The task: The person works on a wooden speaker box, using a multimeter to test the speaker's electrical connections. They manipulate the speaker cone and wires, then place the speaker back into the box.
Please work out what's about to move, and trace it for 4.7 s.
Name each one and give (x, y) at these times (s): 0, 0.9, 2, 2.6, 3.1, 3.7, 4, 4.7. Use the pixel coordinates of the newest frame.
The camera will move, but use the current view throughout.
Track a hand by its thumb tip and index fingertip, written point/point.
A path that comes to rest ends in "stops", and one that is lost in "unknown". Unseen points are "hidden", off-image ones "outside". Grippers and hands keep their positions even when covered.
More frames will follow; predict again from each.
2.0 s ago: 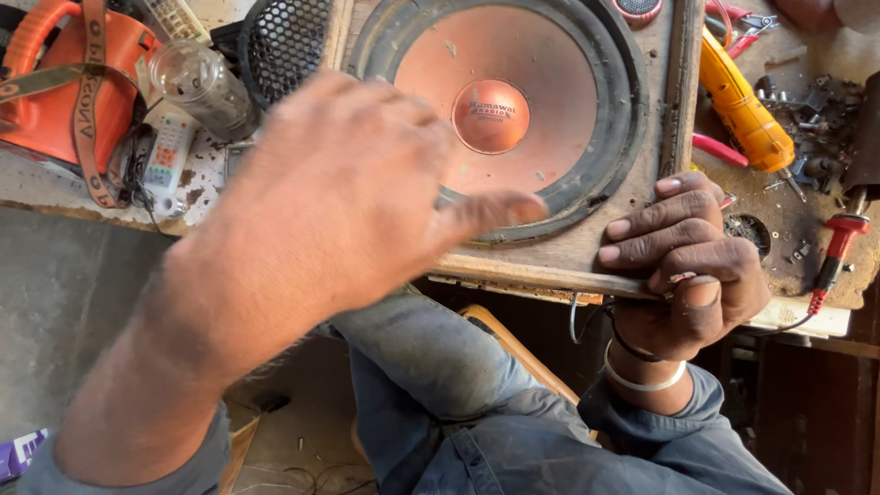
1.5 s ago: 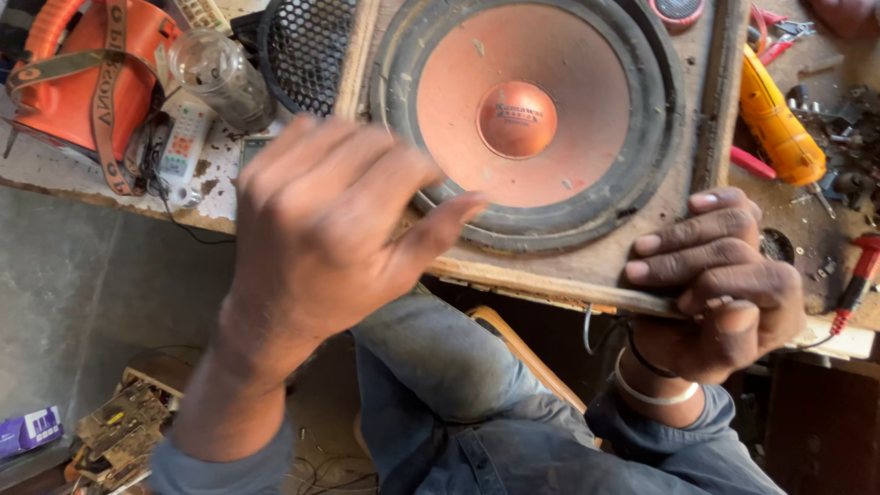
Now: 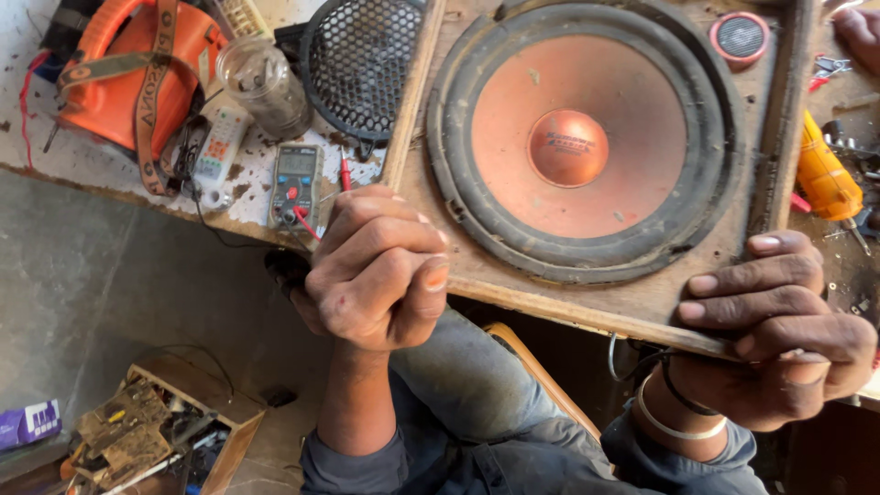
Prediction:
wooden speaker box with orange cone: (584, 151) (601, 139) (572, 180) (573, 187) (573, 171) (586, 161) (584, 149) (585, 141)
left hand: (443, 252)/(434, 256) (440, 244)/(431, 247) (548, 304)/(550, 273) (493, 231)/(496, 236) (454, 187)/(440, 211) (524, 199)/(426, 242) (510, 192)/(416, 241) (494, 181)/(415, 238)
right hand: (825, 354)/(769, 330) (814, 348)/(753, 334) (804, 378)/(739, 349) (803, 377)/(738, 348) (802, 375)/(727, 343) (811, 366)/(755, 340) (808, 359)/(753, 337) (807, 354)/(749, 335)

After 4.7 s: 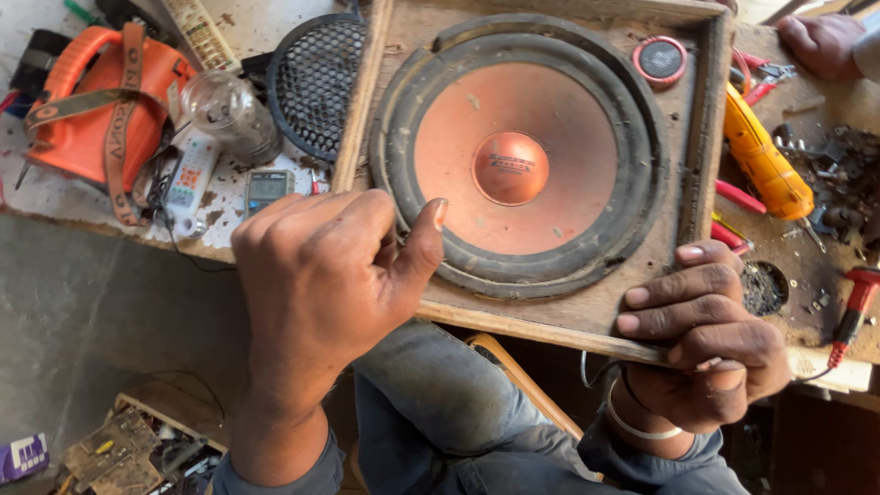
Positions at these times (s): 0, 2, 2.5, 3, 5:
wooden speaker box with orange cone: (525, 165) (474, 328) (536, 233) (543, 225) (441, 188)
left hand: (440, 204)/(368, 260) (413, 255)/(399, 267) unknown

